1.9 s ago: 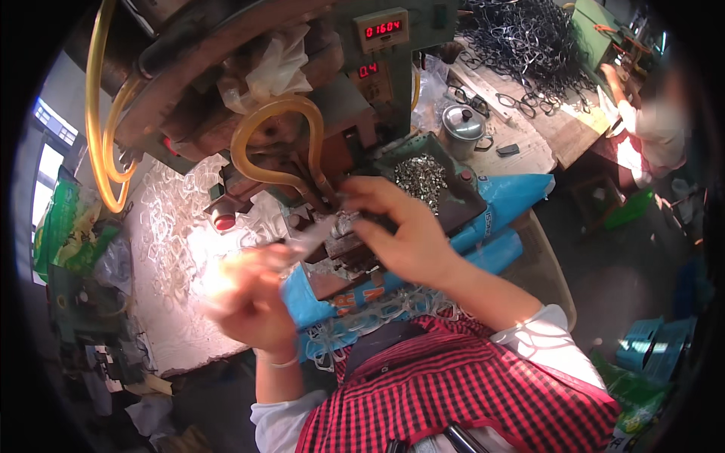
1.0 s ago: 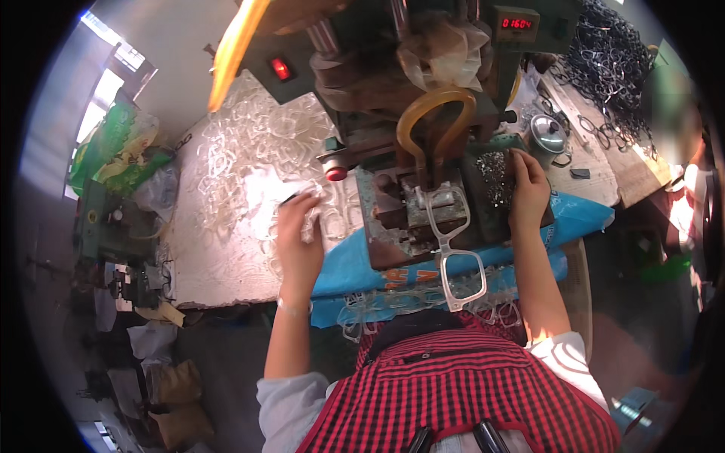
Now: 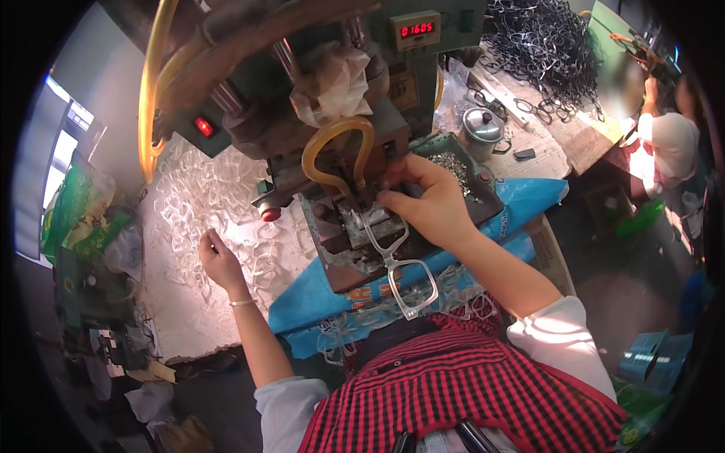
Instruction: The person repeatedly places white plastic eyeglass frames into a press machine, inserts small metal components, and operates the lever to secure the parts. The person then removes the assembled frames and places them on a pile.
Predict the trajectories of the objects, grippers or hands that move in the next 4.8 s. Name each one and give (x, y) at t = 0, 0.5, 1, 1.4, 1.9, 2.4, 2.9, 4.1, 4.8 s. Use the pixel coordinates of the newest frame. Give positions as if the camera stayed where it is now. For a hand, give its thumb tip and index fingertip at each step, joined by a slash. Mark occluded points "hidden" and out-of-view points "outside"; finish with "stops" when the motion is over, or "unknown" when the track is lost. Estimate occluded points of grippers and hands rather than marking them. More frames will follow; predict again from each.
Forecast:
translucent white eyeglass frame: (215, 230) (273, 242) (388, 262) (395, 264) (395, 264) (395, 264) (395, 264) hidden hidden
translucent white eyeglass frame: hidden hidden hidden hidden hidden (264, 245) (242, 221) (392, 259) (392, 259)
left hand: (212, 235)/(212, 232) (274, 244)/(265, 244) (391, 275)/(397, 270) (219, 310)/(212, 303) (255, 262)/(252, 256) (260, 252)/(258, 253) (223, 238)/(215, 224) (238, 284)/(237, 299) (229, 237)/(226, 240)
right hand: (384, 198)/(381, 179) (382, 207)/(371, 176) (429, 186)/(425, 175) (459, 166)/(458, 158) (483, 189)/(480, 182) (377, 204)/(378, 173) (371, 213)/(368, 171) (429, 172)/(427, 165) (411, 195)/(405, 178)

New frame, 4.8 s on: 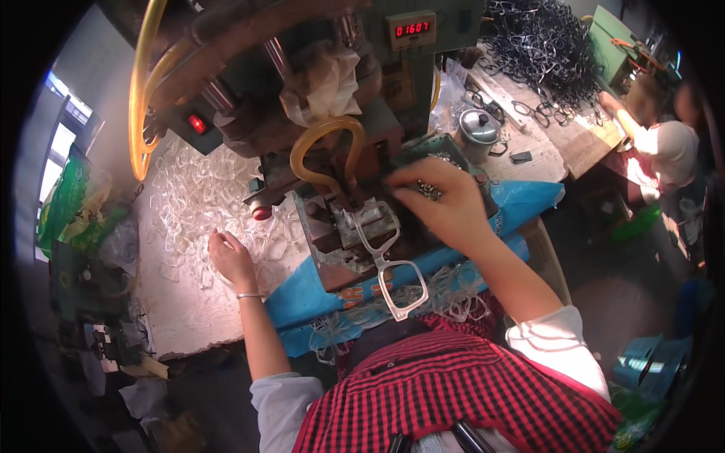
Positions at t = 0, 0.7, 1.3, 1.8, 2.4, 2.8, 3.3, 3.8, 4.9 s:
translucent white eyeglass frame: (217, 228) (243, 223) (379, 264) (380, 260) (380, 260) (380, 260) hidden hidden hidden
translucent white eyeglass frame: hidden hidden hidden hidden (221, 239) (234, 255) (350, 258) (388, 258) (379, 262)
left hand: (224, 235)/(220, 239) (229, 234)/(220, 227) (388, 277)/(385, 271) (206, 257)/(205, 250) (225, 251)/(220, 247) (230, 265)/(221, 256) (339, 272)/(329, 277) (388, 288)/(387, 287) (227, 233)/(227, 238)
right hand: (402, 196)/(397, 179) (365, 213)/(360, 170) (422, 186)/(419, 176) (438, 169)/(438, 162) (424, 198)/(422, 188) (368, 206)/(369, 174) (409, 192)/(407, 172) (446, 175)/(443, 168) (420, 197)/(414, 183)

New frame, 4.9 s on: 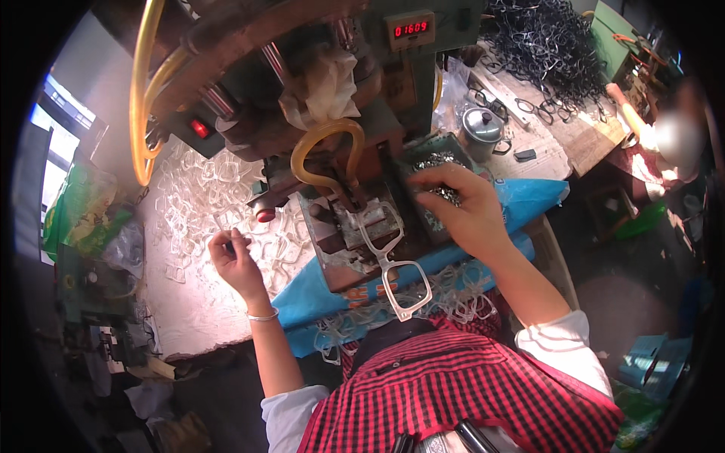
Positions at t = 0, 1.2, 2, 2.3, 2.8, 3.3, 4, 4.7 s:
translucent white eyeglass frame: (230, 228) (384, 259) (383, 262) (383, 262) (383, 262) (383, 262) hidden hidden
translucent white eyeglass frame: hidden hidden hidden hidden (242, 253) (239, 201) (384, 261) (385, 260)
left hand: (234, 231)/(234, 237) (389, 270)/(394, 272) (202, 275)/(201, 265) (236, 286)/(233, 281) (250, 257)/(247, 257) (235, 221)/(218, 209) (383, 268)/(391, 269) (253, 245)/(253, 242)
right hand: (426, 195)/(420, 182) (452, 177)/(450, 164) (440, 166)/(441, 162) (475, 192)/(477, 184) (383, 196)/(382, 176) (361, 209)/(362, 163) (433, 175)/(436, 172) (430, 155)/(428, 151)

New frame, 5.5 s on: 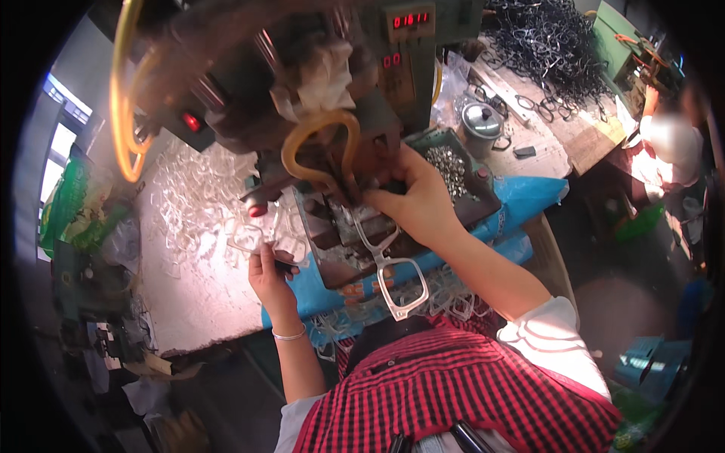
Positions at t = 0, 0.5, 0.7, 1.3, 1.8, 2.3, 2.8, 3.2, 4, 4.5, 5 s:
translucent white eyeglass frame: (266, 245) (283, 264) (386, 268) (382, 264) (382, 264) (382, 264) (382, 264) hidden hidden hidden hidden
translucent white eyeglass frame: hidden hidden hidden hidden hidden (253, 225) (226, 207) (383, 256) stops
left hand: (261, 244)/(273, 243) (273, 261)/(284, 245) (369, 257)/(391, 270) (297, 280)/(295, 279) (271, 229)/(270, 227) (260, 235)/(259, 236) (218, 228)/(203, 213) (377, 269)/(377, 272) (249, 265)/(248, 260) (250, 257)/(243, 251) (233, 245)/(251, 227)
right hand: (367, 199)/(370, 159) (390, 206)/(384, 169) (441, 181)/(443, 171) (445, 167)/(446, 160) (460, 187)/(462, 180) (379, 197)/(377, 175) (359, 207)/(364, 157) (441, 186)/(443, 173) (439, 170)/(438, 164) (457, 207)/(456, 196) (367, 201)/(371, 158)

